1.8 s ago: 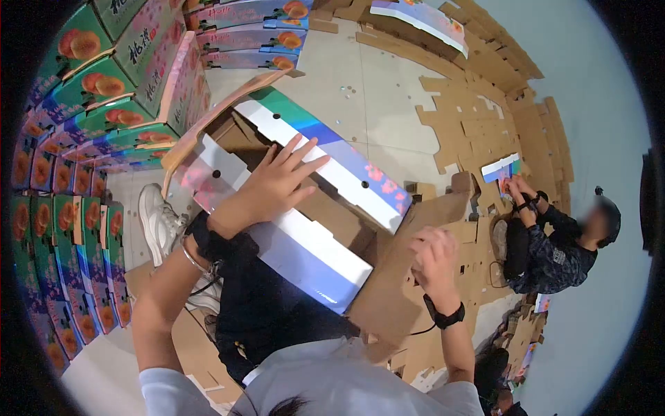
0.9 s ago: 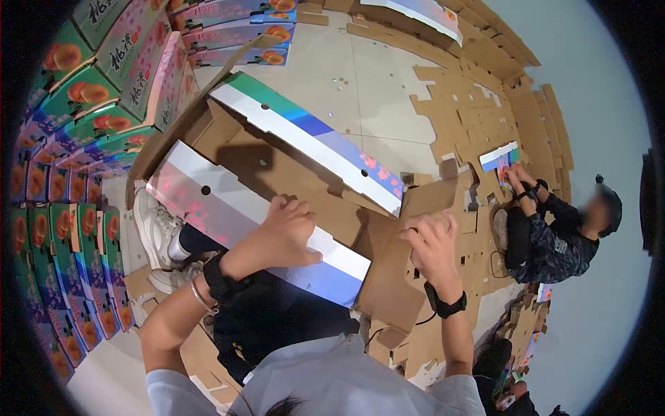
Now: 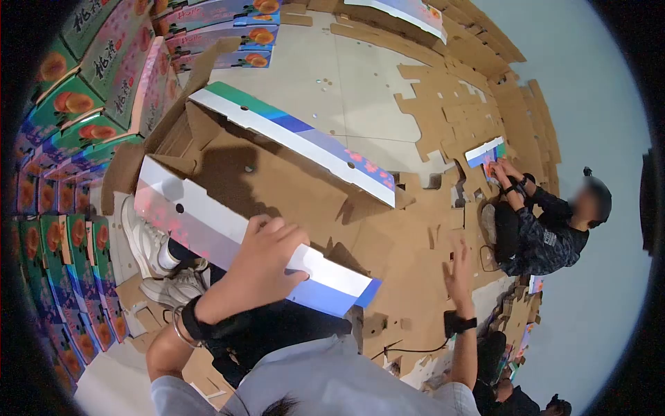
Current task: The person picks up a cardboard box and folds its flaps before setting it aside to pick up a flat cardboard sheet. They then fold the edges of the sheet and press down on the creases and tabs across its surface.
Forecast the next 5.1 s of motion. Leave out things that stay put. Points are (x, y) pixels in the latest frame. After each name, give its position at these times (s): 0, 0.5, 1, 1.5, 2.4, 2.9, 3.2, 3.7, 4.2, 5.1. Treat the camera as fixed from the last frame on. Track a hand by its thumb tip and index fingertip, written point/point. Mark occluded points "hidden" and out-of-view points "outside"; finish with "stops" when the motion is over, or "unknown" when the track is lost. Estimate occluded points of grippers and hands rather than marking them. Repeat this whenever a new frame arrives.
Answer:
die-cut cardboard peach box with white-edged flaps: (286, 198) (253, 212) (267, 215) (301, 181) (317, 169) (352, 133) (368, 89) (385, 81) (384, 82) (336, 152)
left hand: (304, 276)/(303, 251) (302, 345)/(311, 337) (269, 354)/(275, 346) (242, 309)/(256, 296) (239, 262)/(218, 231) (229, 215)/(225, 205) (164, 125)/(161, 112) (108, 99)/(109, 83) (71, 98)/(81, 74) (157, 145)/(158, 132)
right hand: (446, 266)/(448, 242) (357, 213)/(359, 173) (399, 169)/(406, 163) (449, 173)/(449, 173) (463, 189)/(459, 190) (499, 182)/(492, 189) (526, 172)/(517, 166) (546, 177)/(534, 168) (554, 191)/(543, 183) (457, 222)/(452, 221)

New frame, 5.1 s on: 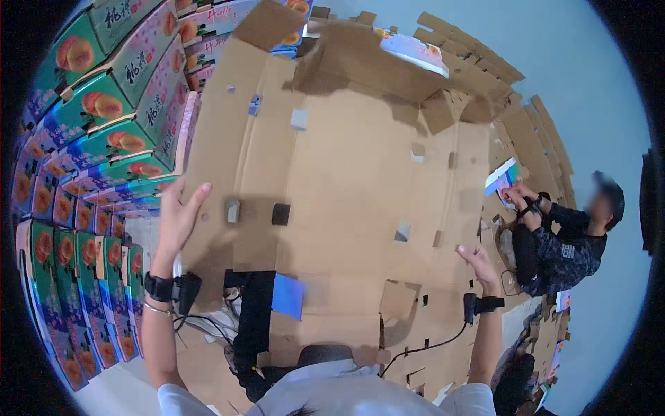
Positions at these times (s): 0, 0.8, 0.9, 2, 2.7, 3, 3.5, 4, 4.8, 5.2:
die-cut cardboard peach box with white-edged flaps: (348, 192) (334, 200) (335, 199) (323, 202) (325, 196) (321, 197) (317, 207) (321, 213) stops
left hand: (206, 185)/(206, 175) (228, 189)/(216, 192) (230, 188)/(218, 190) (231, 187)/(218, 194) (229, 187)/(212, 195) (226, 186)/(216, 195) (220, 200)/(219, 205) (216, 207)/(219, 214) (215, 238)/(216, 226) (214, 229)/(216, 222)
right hand: (463, 246)/(461, 246) (385, 194)/(387, 186) (357, 184)/(359, 171) (298, 160)/(295, 144) (311, 102)/(320, 90) (329, 124)/(335, 110) (394, 250)/(396, 239) (386, 293)/(399, 278) (295, 322)/(280, 281) (274, 330)/(264, 314)

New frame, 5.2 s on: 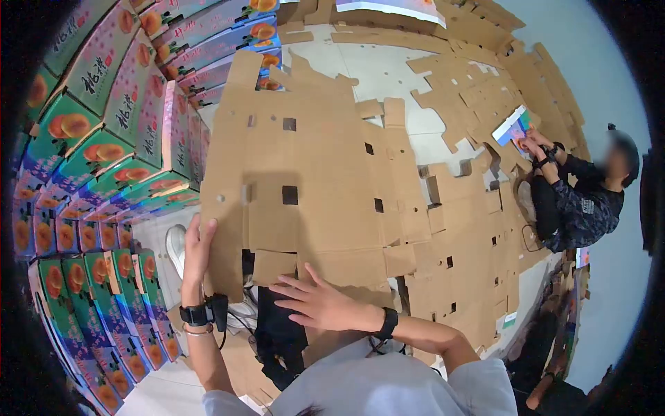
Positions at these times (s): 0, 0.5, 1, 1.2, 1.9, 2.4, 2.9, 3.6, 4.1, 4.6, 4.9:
die-cut cardboard peach box with white-edged flaps: (327, 182) (326, 184) (327, 181) (329, 181) (330, 184) (327, 183) (327, 181) (317, 183) (331, 182) (331, 181) (341, 170)
left hand: (213, 222)/(215, 212) (213, 224)/(218, 219) (215, 225)/(220, 215) (218, 225)/(221, 214) (213, 228)/(218, 221) (210, 225)/(213, 219) (210, 227)/(213, 219) (216, 225)/(215, 221) (226, 230)/(221, 227) (229, 232)/(222, 232) (233, 232)/(219, 243)
right hand: (293, 319)/(280, 302) (280, 221)/(275, 201) (285, 222)/(278, 206) (282, 218)/(276, 205) (397, 205)/(393, 196) (398, 217)/(390, 212) (390, 173)/(389, 167) (367, 166)/(368, 152) (428, 232)/(435, 218) (431, 228)/(431, 234) (458, 220)/(458, 233)

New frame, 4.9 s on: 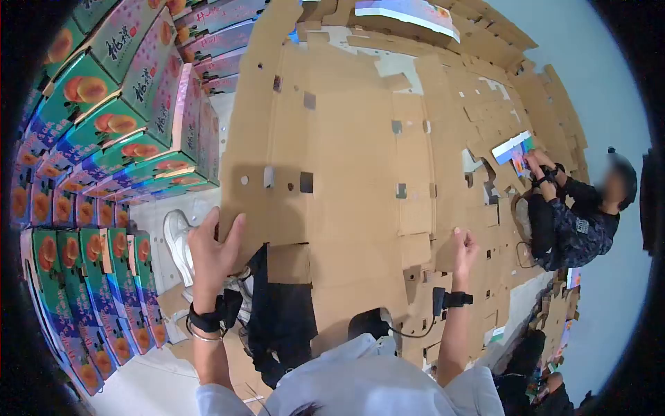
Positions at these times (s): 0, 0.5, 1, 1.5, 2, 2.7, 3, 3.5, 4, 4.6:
die-cut cardboard peach box with white-edged flaps: (353, 166) (414, 113) (464, 90) (459, 82) (584, 141) (454, 269) (454, 269) (451, 272) (451, 277) (458, 279)
left hand: (239, 217)/(224, 227) (240, 173)/(229, 174) (278, 163)/(248, 179) (270, 167)/(241, 186) (448, 196)/(425, 207) (417, 324)/(411, 318) (289, 251)/(289, 239) (293, 240)/(289, 235) (293, 234)/(289, 230) (287, 227)/(286, 226)
right hand: (457, 228)/(456, 240) (518, 209)/(511, 214) (534, 214)/(530, 215) (547, 217)/(540, 220) (629, 273)/(628, 268) (484, 251)/(489, 242) (426, 218)/(443, 200) (443, 200)/(462, 177) (434, 198)/(449, 177) (435, 191)/(450, 183)

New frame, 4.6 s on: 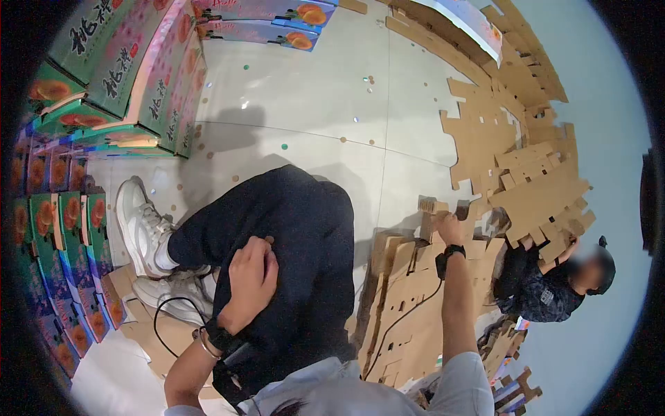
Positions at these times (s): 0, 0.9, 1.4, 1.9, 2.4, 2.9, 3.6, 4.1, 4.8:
die-cut cardboard peach box with white-edged flaps: (426, 312) (426, 307) (424, 303) (422, 300) (438, 297) stops
left hand: (268, 253)/(267, 252) (269, 249)/(266, 246) (266, 244)/(265, 242) (272, 231)/(272, 229) (265, 240)/(260, 237) (153, 244)/(144, 235) unknown
right hand: (431, 219)/(447, 214) (427, 219)/(442, 212) (425, 215)/(444, 209) (426, 216)/(444, 213) (434, 205)/(452, 188) (416, 199)/(417, 177) (338, 231)/(331, 214) (313, 266)/(300, 242) outside

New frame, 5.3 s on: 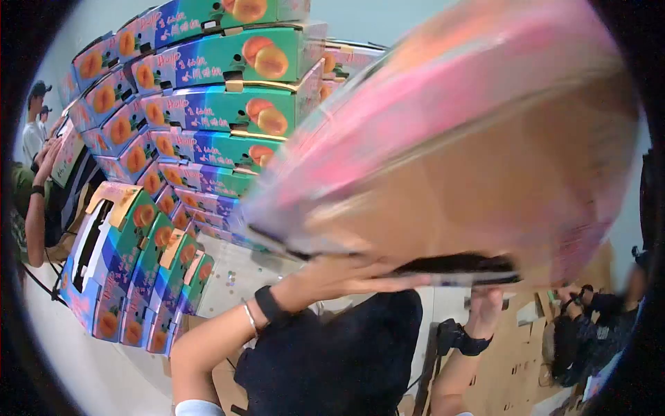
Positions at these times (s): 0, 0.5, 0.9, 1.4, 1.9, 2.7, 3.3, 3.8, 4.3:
cardboard peach box with orange-pink end flap: (447, 166) (417, 217) (375, 305) (358, 319) (352, 320) (341, 317) stops
left hand: (373, 282)/(415, 278) (428, 313)/(466, 265) (389, 202)/(382, 182) (361, 237)/(349, 245) (350, 250)/(328, 244) (331, 248)/(307, 240) (322, 244)/(303, 239) (321, 242)/(299, 241) (326, 244)/(302, 247)
right hand: (481, 301)/(484, 262) (498, 239)/(483, 222) (445, 274)/(442, 251) (401, 310)/(401, 273) (397, 298)/(399, 274) (391, 282)/(390, 269) (388, 277)/(395, 272) (388, 275)/(389, 273) (397, 273)/(394, 255)

